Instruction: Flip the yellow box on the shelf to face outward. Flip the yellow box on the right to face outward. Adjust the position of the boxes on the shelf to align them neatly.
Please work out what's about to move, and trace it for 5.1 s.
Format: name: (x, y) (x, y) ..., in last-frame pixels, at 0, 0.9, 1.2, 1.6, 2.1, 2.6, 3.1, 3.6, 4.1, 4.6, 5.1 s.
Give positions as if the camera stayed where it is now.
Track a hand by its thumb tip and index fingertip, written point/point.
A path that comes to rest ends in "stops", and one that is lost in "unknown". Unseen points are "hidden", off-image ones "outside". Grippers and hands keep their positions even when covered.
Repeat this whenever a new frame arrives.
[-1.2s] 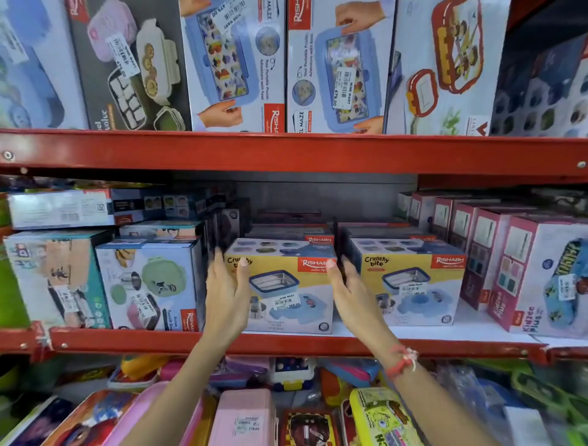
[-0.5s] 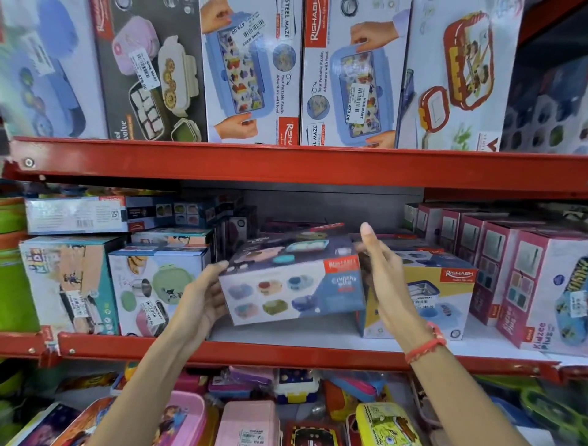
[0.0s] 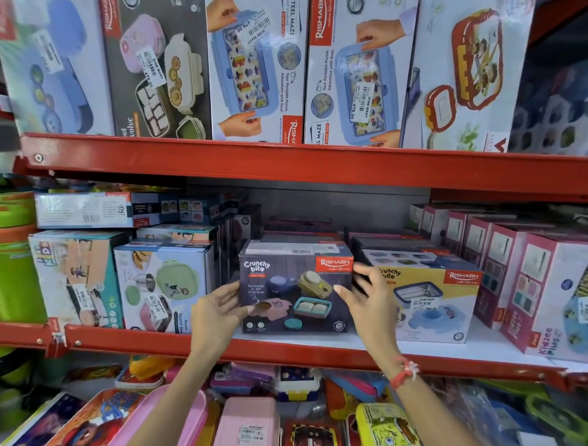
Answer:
yellow and purple Crunchy Bite box: (296, 290) (312, 295) (312, 295) (312, 295) (312, 295) (312, 295) (312, 295) (312, 295) (312, 295) (307, 291) (302, 301)
yellow and purple Crunchy Bite box: (426, 297) (426, 297) (426, 297) (423, 295) (430, 296) (455, 276) (437, 280) (425, 297) stops
left hand: (252, 314)/(238, 284) (298, 294)/(287, 275) (356, 300)/(354, 278) (388, 298)/(365, 288) (400, 292)/(377, 280) (370, 262)/(387, 289) (400, 295)/(380, 272) (388, 308)/(368, 282) (352, 290)/(353, 266) (270, 286)/(254, 271) (234, 298)/(245, 284)
right hand: (336, 289)/(349, 270) (447, 297)/(445, 291) (478, 296)/(477, 292) (490, 284)/(484, 273) (496, 273)/(466, 274) (554, 248)/(520, 272) (487, 277)/(496, 254) (466, 310)/(477, 294) (408, 284)/(410, 267) (345, 289)/(360, 269) (348, 303)/(361, 279)

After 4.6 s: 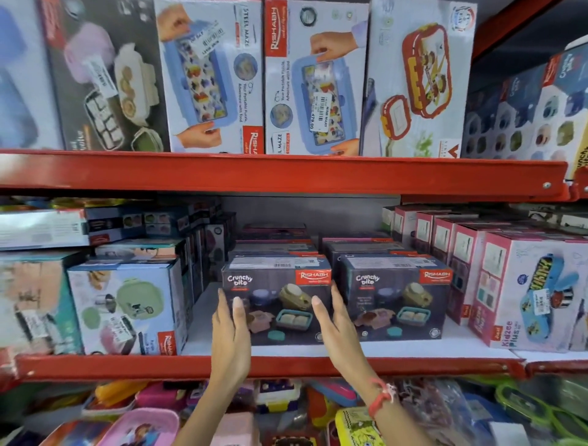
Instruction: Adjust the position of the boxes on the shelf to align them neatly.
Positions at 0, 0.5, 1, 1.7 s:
yellow and purple Crunchy Bite box: (278, 302) (272, 312) stops
left hand: (238, 300)/(223, 284) (199, 315)/(212, 299) (231, 319)/(233, 300) (366, 304)/(351, 291)
right hand: (314, 297)/(331, 276) (317, 312)/(330, 286) (354, 314)/(350, 298) (450, 304)/(452, 288)

